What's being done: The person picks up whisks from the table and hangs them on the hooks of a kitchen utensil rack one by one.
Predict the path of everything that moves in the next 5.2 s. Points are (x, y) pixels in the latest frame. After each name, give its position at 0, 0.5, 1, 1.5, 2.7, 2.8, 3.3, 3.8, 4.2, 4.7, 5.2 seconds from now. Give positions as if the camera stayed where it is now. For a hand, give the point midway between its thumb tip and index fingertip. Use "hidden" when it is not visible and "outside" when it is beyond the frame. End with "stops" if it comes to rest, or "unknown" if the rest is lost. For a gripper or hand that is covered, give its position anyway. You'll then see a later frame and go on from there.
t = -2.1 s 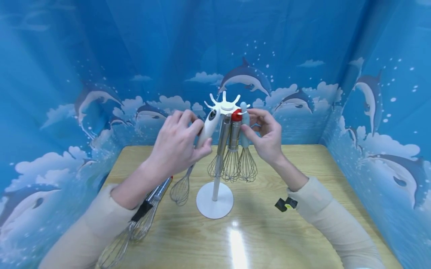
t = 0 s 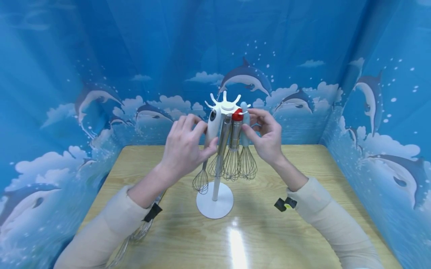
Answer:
left hand: (210, 136) (211, 137) (209, 137) (194, 140) (176, 168) (175, 169) (170, 174) (167, 180) (166, 182) (165, 184) (165, 187)

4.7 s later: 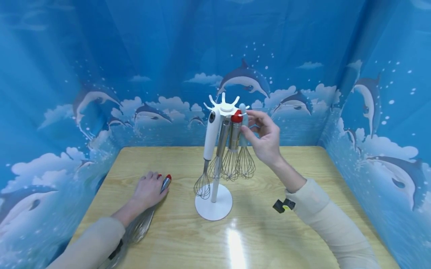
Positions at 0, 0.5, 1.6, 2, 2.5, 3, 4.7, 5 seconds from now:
large steel whisk with red cap: (152, 205) (151, 205) (154, 203) (156, 199) (158, 194) (158, 190) (161, 169) (162, 166)
left hand: (164, 185) (163, 188) (167, 186) (168, 183) (167, 178) (167, 175) (166, 152) (167, 149)

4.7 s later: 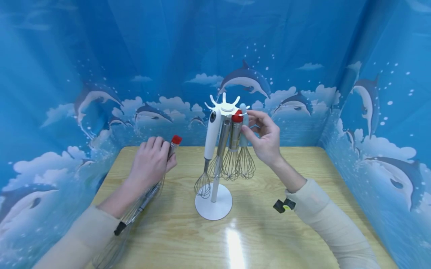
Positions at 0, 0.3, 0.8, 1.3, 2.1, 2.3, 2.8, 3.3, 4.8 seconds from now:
large steel whisk with red cap: (162, 168) (163, 165) (167, 159) (171, 150) (178, 139) (180, 137) (182, 135) (183, 136) (188, 143)
left hand: (167, 152) (168, 148) (170, 143) (175, 136) (183, 125) (186, 122) (189, 121) (191, 123) (198, 128)

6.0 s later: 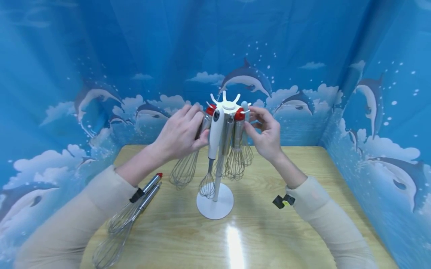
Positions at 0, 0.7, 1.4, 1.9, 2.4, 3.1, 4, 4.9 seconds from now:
large steel whisk with red cap: (195, 146) (209, 151) (218, 154) (221, 153) (217, 150) (218, 148) (218, 143) (218, 143)
left hand: (203, 129) (214, 133) (220, 135) (223, 135) (220, 134) (220, 133) (212, 138) (173, 162)
right hand: (245, 116) (245, 111) (242, 110) (242, 107) (247, 111) (254, 107) (246, 107) (247, 107)

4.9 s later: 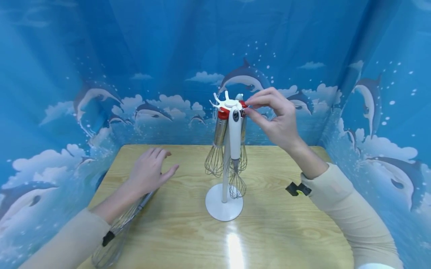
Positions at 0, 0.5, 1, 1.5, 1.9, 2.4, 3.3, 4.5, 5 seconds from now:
all-steel whisk with hanging loop: (131, 221) (131, 221) (131, 221) (131, 221) (131, 222) (132, 221) (137, 221) (141, 217) (144, 214)
left hand: (173, 162) (159, 180) (152, 191) (150, 195) (149, 196) (151, 198) (158, 200) (160, 196) (164, 191)

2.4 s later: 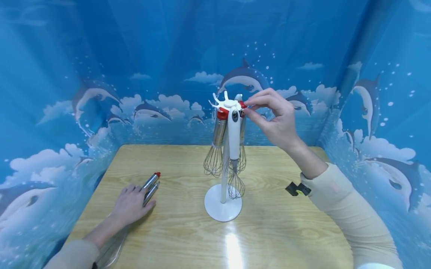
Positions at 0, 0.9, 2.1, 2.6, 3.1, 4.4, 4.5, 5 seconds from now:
all-steel whisk with hanging loop: (130, 222) (136, 221) (140, 217) (144, 213) (148, 206) (163, 180) (164, 178) (167, 171)
left hand: (149, 198) (157, 201) (159, 196) (162, 192) (164, 184) (176, 161) (177, 160) (181, 152)

